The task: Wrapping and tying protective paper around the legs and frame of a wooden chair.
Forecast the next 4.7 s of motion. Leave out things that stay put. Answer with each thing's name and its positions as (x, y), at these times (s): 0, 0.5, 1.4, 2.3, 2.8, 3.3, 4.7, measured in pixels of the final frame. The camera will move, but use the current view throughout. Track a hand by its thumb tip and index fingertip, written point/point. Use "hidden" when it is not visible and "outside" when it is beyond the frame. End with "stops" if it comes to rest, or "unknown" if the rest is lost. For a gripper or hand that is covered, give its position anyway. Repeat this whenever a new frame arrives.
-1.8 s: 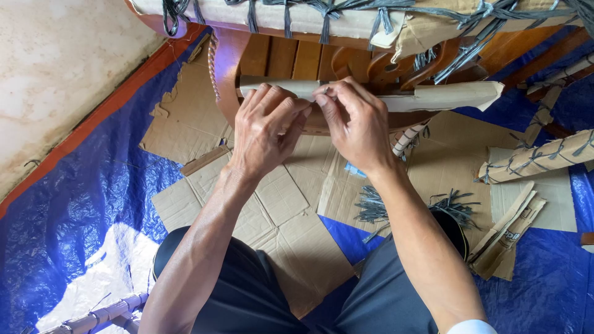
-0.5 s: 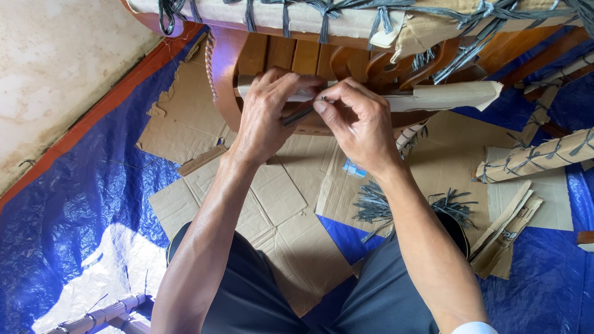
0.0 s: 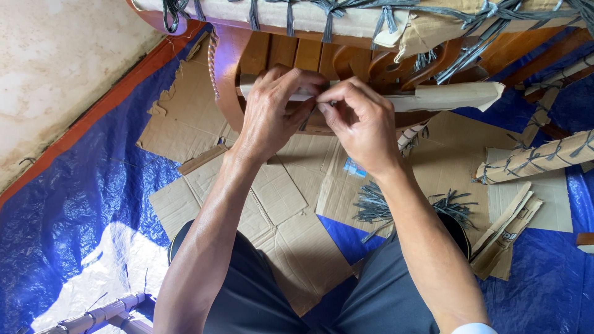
grey plastic tie string: (314, 106) (319, 100) (324, 98) (325, 95) stops
bundle of grey plastic strings: (408, 205) (408, 205) (408, 205) (408, 205) (408, 205) (408, 205) (371, 175)
left hand: (314, 104)/(317, 81) (313, 107)/(314, 76) (314, 96)/(319, 85) (307, 94)/(309, 76) (303, 93)/(309, 70) (313, 50)/(312, 36) (329, 146)/(320, 137)
right hand: (321, 106)/(323, 101) (326, 93)/(330, 86) (326, 92)/(336, 89) (337, 109)/(340, 103) (346, 118)/(355, 110) (397, 131)/(400, 128) (366, 193)/(367, 180)

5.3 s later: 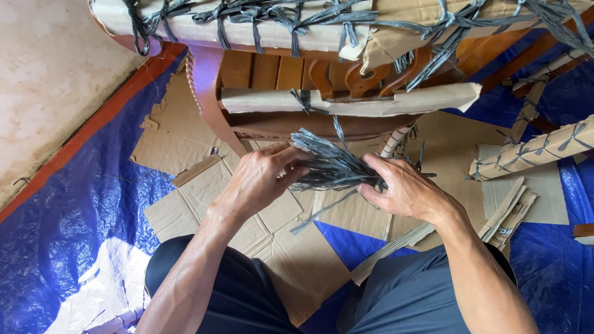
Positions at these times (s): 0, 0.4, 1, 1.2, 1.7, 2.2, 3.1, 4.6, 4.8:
bundle of grey plastic strings: (353, 170) (351, 170) (357, 165) (357, 165) (370, 166) (384, 167) (374, 185) stops
grey plastic tie string: hidden hidden (302, 147) (297, 141) (277, 126) (282, 109) (302, 153) (286, 150) (287, 150)
left hand: (305, 170)/(305, 157) (303, 170)/(303, 161) (293, 154)/(293, 148) (282, 143)/(282, 138) (251, 124)/(250, 124) (212, 109)/(215, 116) (288, 157)/(285, 155) (277, 87)/(264, 60) (282, 84)/(269, 61)
right hand: (359, 191)/(361, 171) (358, 190)/(360, 174) (361, 179)/(365, 159) (365, 179)/(367, 159) (376, 175)/(377, 164) (387, 175)/(391, 160) (318, 176)/(304, 160) (281, 108)/(275, 116) (284, 106)/(281, 114)

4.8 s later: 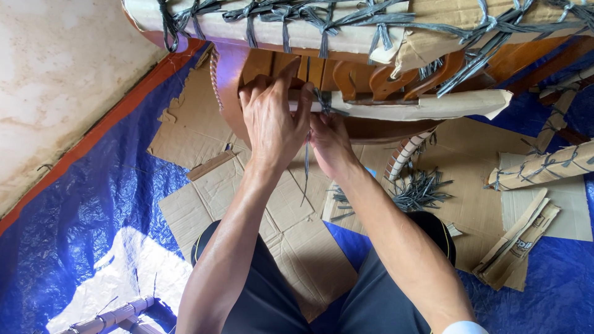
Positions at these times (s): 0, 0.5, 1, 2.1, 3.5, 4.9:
grey plastic tie string: (307, 153) (314, 158) (299, 112) (301, 96) (304, 97) (305, 117)
left hand: (309, 87)/(297, 63) (305, 88)/(305, 74) (293, 118)/(300, 101) (306, 139)/(302, 129) (304, 107)/(302, 89) (304, 107)/(300, 102)
right hand: (306, 109)/(302, 116) (304, 107)/(301, 126) (305, 127)/(295, 130) (308, 106)/(304, 93) (301, 108)/(302, 96) (302, 122)/(296, 127)

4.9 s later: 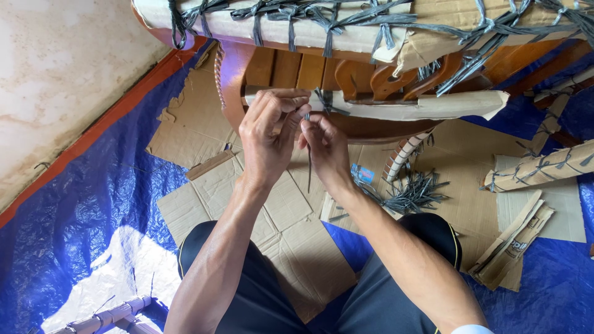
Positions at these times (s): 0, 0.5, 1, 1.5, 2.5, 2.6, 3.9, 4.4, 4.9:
left hand: (308, 108)/(304, 104) (302, 103)/(298, 100) (297, 109)/(291, 111) (299, 129)/(291, 125) (296, 146)/(302, 129) (297, 146)/(300, 133) (294, 145)/(300, 132) (301, 133)/(302, 117) (296, 131)/(302, 100)
right hand: (304, 123)/(298, 129) (303, 120)/(296, 122) (300, 122)/(294, 127) (300, 129)/(296, 139) (300, 146)/(304, 152) (306, 146)/(307, 155) (314, 118)/(312, 112) (307, 133)/(299, 121) (307, 117)/(312, 120)

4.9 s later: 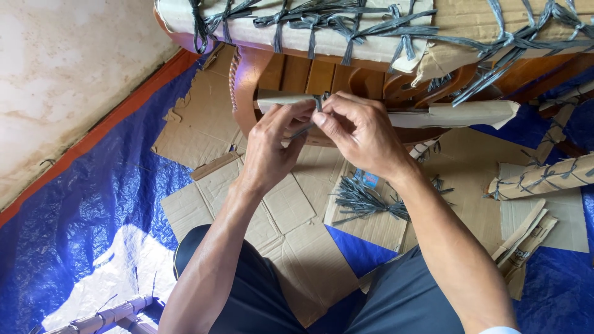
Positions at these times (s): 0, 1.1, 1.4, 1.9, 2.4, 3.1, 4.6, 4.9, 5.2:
left hand: (302, 133)/(310, 102) (302, 122)/(312, 100) (305, 117)/(302, 112) (298, 135)/(291, 133) (299, 129)/(291, 127) (310, 148)/(306, 144) (310, 117)/(305, 115) (315, 117)/(308, 100) (303, 118)/(304, 108)
right hand: (314, 119)/(319, 123) (318, 121)/(318, 116) (313, 118)/(319, 111) (332, 97)/(338, 94) (314, 108)/(321, 101) (323, 99)/(324, 93) (311, 113)/(314, 109) (312, 113)/(313, 109) (311, 107)/(314, 106)

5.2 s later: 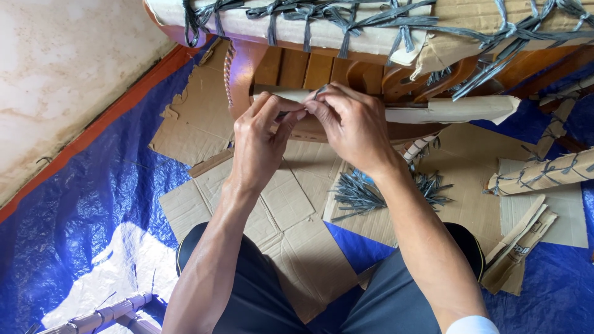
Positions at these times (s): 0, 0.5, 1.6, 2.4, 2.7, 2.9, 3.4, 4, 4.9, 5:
left hand: (300, 115)/(300, 105) (293, 108)/(298, 93) (304, 117)/(300, 94) (306, 115)/(300, 92) (307, 115)/(298, 90) (303, 115)/(298, 90) (307, 114)/(298, 93) (298, 107)/(309, 84) (299, 101)/(298, 90) (298, 101)/(298, 90)
right hand: (307, 104)/(310, 103) (307, 109)/(308, 106) (317, 113)/(312, 105) (318, 110)/(317, 101) (317, 107)/(314, 98) (315, 109)/(312, 101) (318, 108)/(316, 100) (317, 98)/(318, 94) (321, 105)/(326, 100) (322, 104)/(328, 100)

